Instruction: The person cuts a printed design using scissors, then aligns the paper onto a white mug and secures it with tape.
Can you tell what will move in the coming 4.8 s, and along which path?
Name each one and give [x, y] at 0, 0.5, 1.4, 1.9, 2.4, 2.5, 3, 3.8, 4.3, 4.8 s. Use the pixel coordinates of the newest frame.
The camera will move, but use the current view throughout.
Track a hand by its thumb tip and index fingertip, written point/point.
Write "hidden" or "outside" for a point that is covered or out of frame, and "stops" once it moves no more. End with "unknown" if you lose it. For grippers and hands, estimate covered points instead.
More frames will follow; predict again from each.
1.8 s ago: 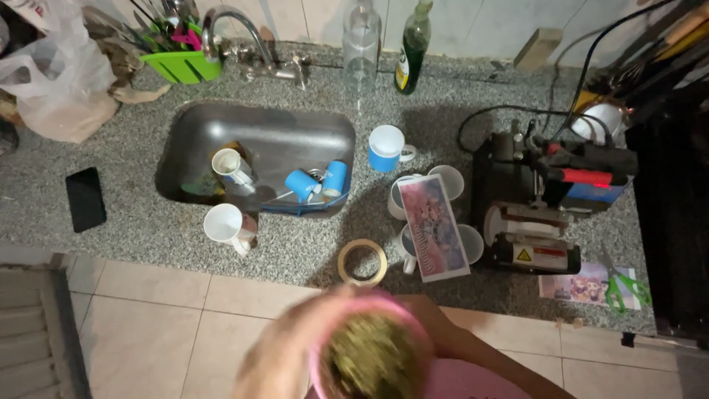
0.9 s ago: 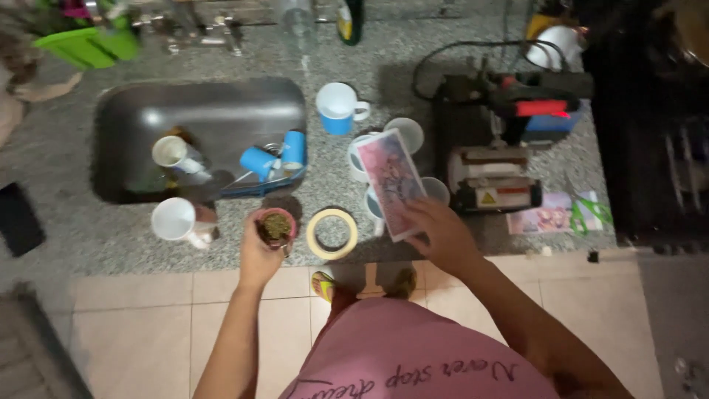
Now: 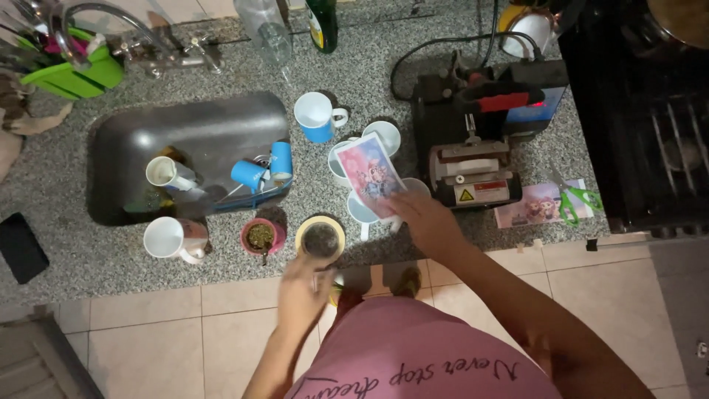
white mug: [362, 209] [365, 210] [375, 276] [405, 276] [401, 282] [404, 283] [411, 282] [427, 275] [433, 293] [422, 304]
trimmed printed sheet with blue back: [539, 206] [539, 206] [539, 206] [539, 206] [539, 206] [539, 206] [545, 211] [547, 212] [547, 197] [476, 269]
green-handled scissors: [574, 201] [574, 201] [574, 201] [572, 194] [577, 176] [574, 163] stops
pink and blue Stitch print sheet: [373, 177] [387, 172] stops
left hand: [334, 273]/[330, 264] [373, 233]/[374, 243] [361, 290]/[365, 271] [388, 275]/[390, 262] [386, 285]/[381, 270] [389, 285]/[386, 269] [398, 287]/[391, 266] [414, 291]/[409, 259] [412, 294]/[419, 273] [381, 294]/[404, 281]
right hand: [411, 216]/[388, 200] [419, 210]/[397, 194] [399, 301]/[389, 236] [548, 212]/[584, 186] [572, 194]/[589, 180] [573, 181]/[579, 151] [562, 207]/[604, 200] [569, 213]/[590, 206] [586, 191]/[593, 193] [568, 331]/[487, 275]

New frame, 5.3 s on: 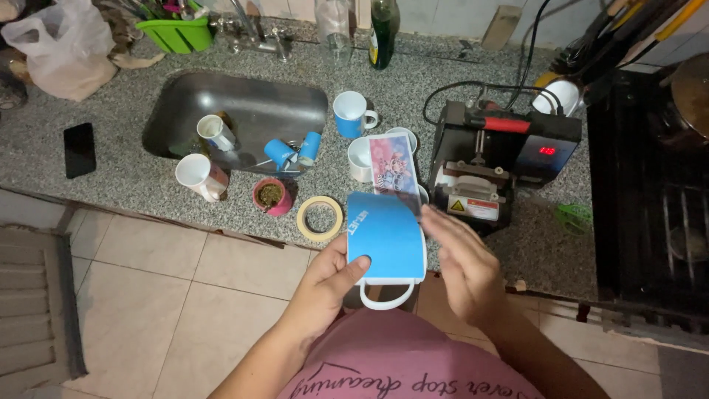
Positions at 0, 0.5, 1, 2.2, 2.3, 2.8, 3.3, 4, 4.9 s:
white mug: [387, 257] [404, 257] [406, 255] [408, 250] [408, 248] [406, 244] [406, 245] [406, 243] [413, 246]
trimmed printed sheet with blue back: [385, 235] [400, 229] stops
left hand: [367, 259]/[377, 233] [386, 270]/[400, 251] [387, 263]/[407, 242] [387, 256]/[405, 233] [387, 252]/[406, 233] [384, 245]/[402, 241] [389, 254]/[404, 240] [389, 249]/[403, 233] [399, 250]/[406, 241]
right hand: [443, 248]/[427, 218] [420, 259]/[424, 212] [425, 258]/[427, 215] [426, 255]/[429, 212] [425, 253]/[427, 211] [418, 255]/[427, 209] [418, 256]/[428, 209] [417, 252]/[428, 210] [513, 279]/[516, 280]

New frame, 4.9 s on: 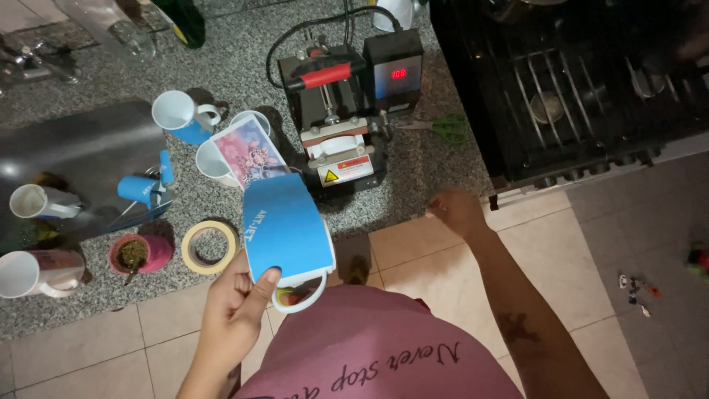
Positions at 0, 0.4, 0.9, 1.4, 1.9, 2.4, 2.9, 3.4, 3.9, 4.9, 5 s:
white mug: [290, 255] [299, 255] [286, 256] [280, 251] [279, 248] [281, 245] [270, 247] [286, 249] [282, 250] [287, 257] [287, 257]
trimmed printed sheet with blue back: [286, 227] [292, 235] [272, 227] [271, 233] [268, 230] [273, 232] [272, 215] [289, 225] [291, 227] [302, 257] [301, 257]
piece of masking tape: [432, 207] [424, 214] [274, 296] [264, 285] hidden hidden hidden hidden hidden hidden hidden
left hand: [274, 270]/[282, 252] [284, 267]/[292, 255] [276, 266]/[284, 246] [271, 273]/[272, 247] [262, 272]/[273, 247] [266, 272]/[275, 254] [267, 286]/[281, 252] [265, 286]/[285, 250] [271, 295]/[284, 282] [278, 298]/[282, 300] [278, 298]/[280, 304]
right hand: [427, 208]/[430, 207] [432, 210]/[435, 218] [309, 276]/[314, 275] [286, 278]/[304, 212] [285, 265]/[308, 180] [287, 265]/[305, 183] [302, 260]/[288, 188] [307, 269]/[295, 215] [305, 255]/[301, 190] [302, 244]/[297, 231] [302, 245]/[319, 247]

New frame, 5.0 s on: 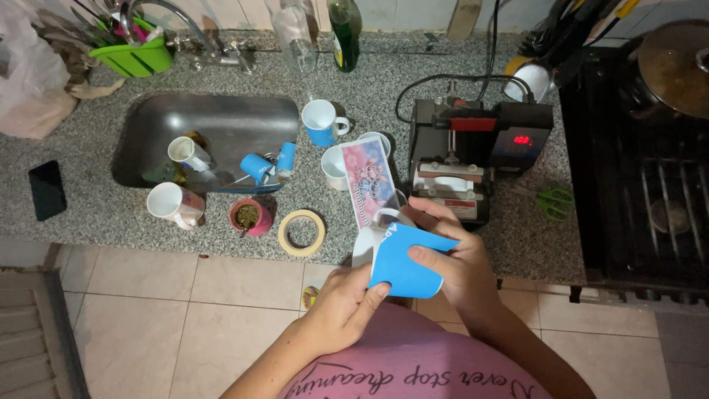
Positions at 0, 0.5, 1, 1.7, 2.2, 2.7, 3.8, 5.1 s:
white mug: [397, 256] [393, 246] [393, 262] [383, 260] [371, 259] [373, 254] [361, 236] [342, 98]
trimmed printed sheet with blue back: [409, 260] [398, 262] [397, 279] [382, 278] [370, 275] [374, 271] [356, 223] [342, 123]
piece of masking tape: [500, 284] [500, 284] [500, 284] [504, 275] [506, 272] [491, 280] [377, 229] hidden
left hand: [384, 286]/[377, 294] [379, 280]/[384, 276] [380, 291]/[376, 294] [367, 263]/[376, 267] [356, 256]/[360, 243] [358, 255]/[361, 243] [379, 273]/[376, 281] [249, 260]/[244, 233]
right hand: [411, 250]/[424, 258] [397, 275]/[424, 196] [401, 265]/[407, 269] [377, 279]/[397, 217] [503, 274]/[502, 269] [485, 278]/[485, 286] [384, 247]/[372, 237] [369, 109]/[375, 133]

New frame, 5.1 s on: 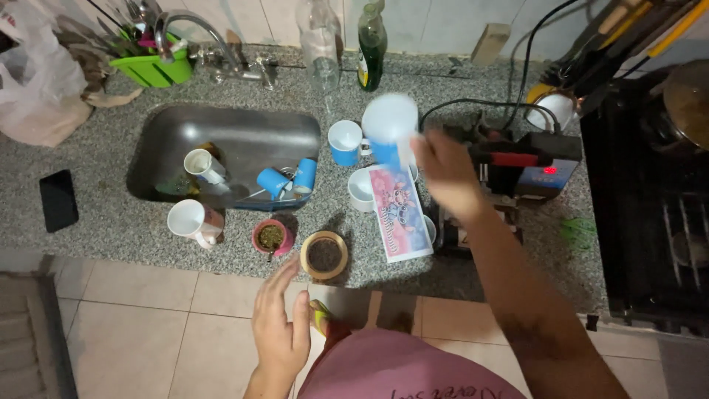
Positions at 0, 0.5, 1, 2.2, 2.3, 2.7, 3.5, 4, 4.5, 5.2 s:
pink and blue Stitch print sheet: [400, 211] [400, 211] [400, 211] [396, 207] [396, 207] [396, 210] [384, 226] [386, 232] [376, 241] [353, 240]
printed sheet with red logo: hidden hidden hidden hidden hidden hidden hidden hidden [385, 237] [393, 209]
left hand: [302, 297]/[295, 266] [314, 316]/[320, 309] [345, 292]/[350, 287] [384, 250]/[385, 244] [383, 249]/[384, 244] [378, 253]/[372, 244] [395, 251]/[388, 248] [383, 251]/[380, 241] [386, 261]/[376, 248] [338, 250]/[339, 262]
right hand: [417, 140]/[422, 164] [394, 139]/[391, 147] [407, 145]/[411, 142] [393, 264]/[389, 241] [394, 263]/[389, 241] [397, 239]/[399, 240] [416, 252]/[424, 237] [408, 251]/[407, 237] [384, 278]/[388, 251] [411, 219]/[404, 198]

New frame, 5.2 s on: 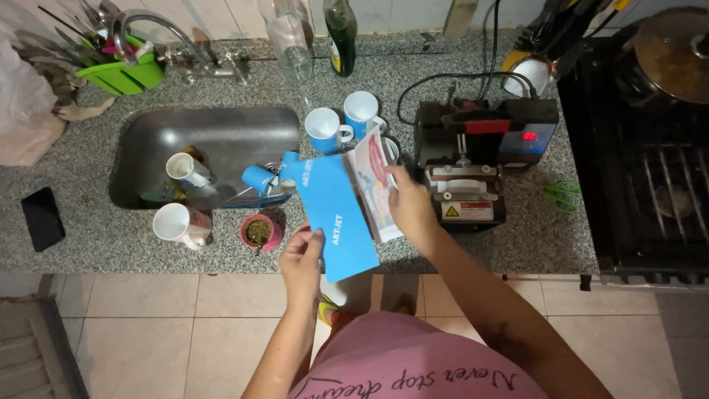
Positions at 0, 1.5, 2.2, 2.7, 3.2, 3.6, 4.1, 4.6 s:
green-handled scissors: [556, 194] [563, 192] [587, 202] [427, 278] [293, 255] [279, 248] [288, 249] [307, 251]
pink and blue Stitch print sheet: [336, 217] [363, 218] [323, 227] [227, 210] [88, 175] [69, 169] [64, 170] [69, 172]
left hand: [323, 230]/[325, 241] [380, 264]/[367, 230] [359, 275]/[330, 239] [287, 270]/[226, 221] [167, 244]/[91, 192] [153, 238]/[78, 189] [160, 240]/[83, 193] [164, 242]/[86, 198]
right hand: [394, 193]/[386, 172] [551, 227]/[556, 202] [589, 214]/[595, 206] [436, 304]/[424, 308] [271, 294]/[289, 273] [256, 288]/[275, 267] [266, 286]/[288, 267] [285, 277]/[309, 269]

